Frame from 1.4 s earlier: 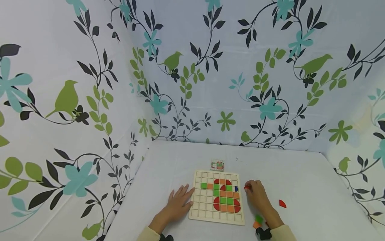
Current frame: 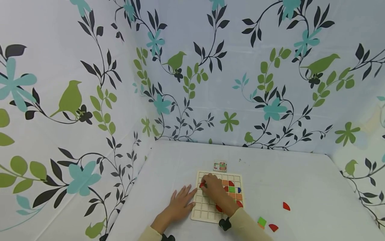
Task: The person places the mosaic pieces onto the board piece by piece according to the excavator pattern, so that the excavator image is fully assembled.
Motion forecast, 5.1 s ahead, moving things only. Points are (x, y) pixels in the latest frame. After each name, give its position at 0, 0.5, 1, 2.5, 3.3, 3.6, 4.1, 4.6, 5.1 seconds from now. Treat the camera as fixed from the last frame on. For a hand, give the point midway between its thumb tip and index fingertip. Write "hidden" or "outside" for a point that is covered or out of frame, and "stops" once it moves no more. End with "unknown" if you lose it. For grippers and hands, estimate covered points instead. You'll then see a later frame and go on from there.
green square tile: (262, 222) (262, 222) (262, 222) (262, 222) (260, 205) (259, 199) (249, 189) (224, 182) (199, 192)
right hand: (199, 184) (197, 187) (197, 186) (258, 216) (254, 205) (253, 199) (245, 187) (219, 182) (195, 193)

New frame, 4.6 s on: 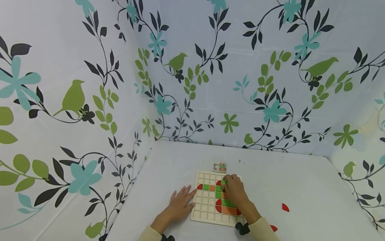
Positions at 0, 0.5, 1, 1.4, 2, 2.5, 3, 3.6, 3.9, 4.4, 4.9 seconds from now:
green square tile: (224, 183) (199, 192) stops
orange square tile: (259, 229) (259, 229) (259, 229) (259, 229) (259, 229) (259, 229) (258, 228) (254, 213) (252, 201) (250, 198) (245, 193)
right hand: (219, 182) (195, 194) (194, 194) (195, 193) (201, 196) (249, 217) (254, 228) (250, 213) (248, 201) (246, 198) (241, 193)

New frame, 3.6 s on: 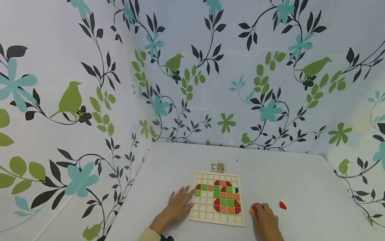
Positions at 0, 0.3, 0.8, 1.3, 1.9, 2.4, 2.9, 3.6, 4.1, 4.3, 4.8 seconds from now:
orange square tile: (252, 212) (250, 200) (248, 197) (243, 192) (202, 194) (197, 198) stops
right hand: (248, 211) (246, 200) (244, 197) (239, 192) (198, 194) (193, 201) (192, 200) (194, 199) (237, 201) (256, 212) (259, 223)

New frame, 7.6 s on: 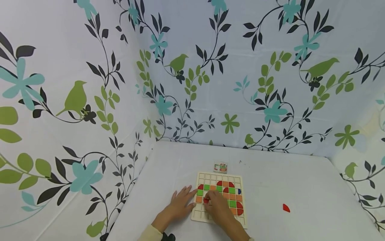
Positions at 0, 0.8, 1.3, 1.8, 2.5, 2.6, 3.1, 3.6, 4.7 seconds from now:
red quarter-circle tile: (206, 200) (199, 205) stops
red quarter-circle tile: (286, 208) (286, 208) (286, 208) (286, 208) (285, 205) (285, 205) (275, 210) (273, 211) (229, 203)
right hand: (201, 202) (193, 207) (194, 206) (201, 204) unknown

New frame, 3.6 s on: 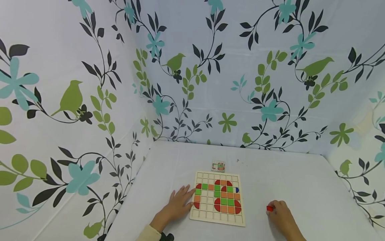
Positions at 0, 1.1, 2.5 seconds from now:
red quarter-circle tile: (270, 208) (227, 202) (203, 205)
right hand: (264, 209) (220, 202) (198, 207)

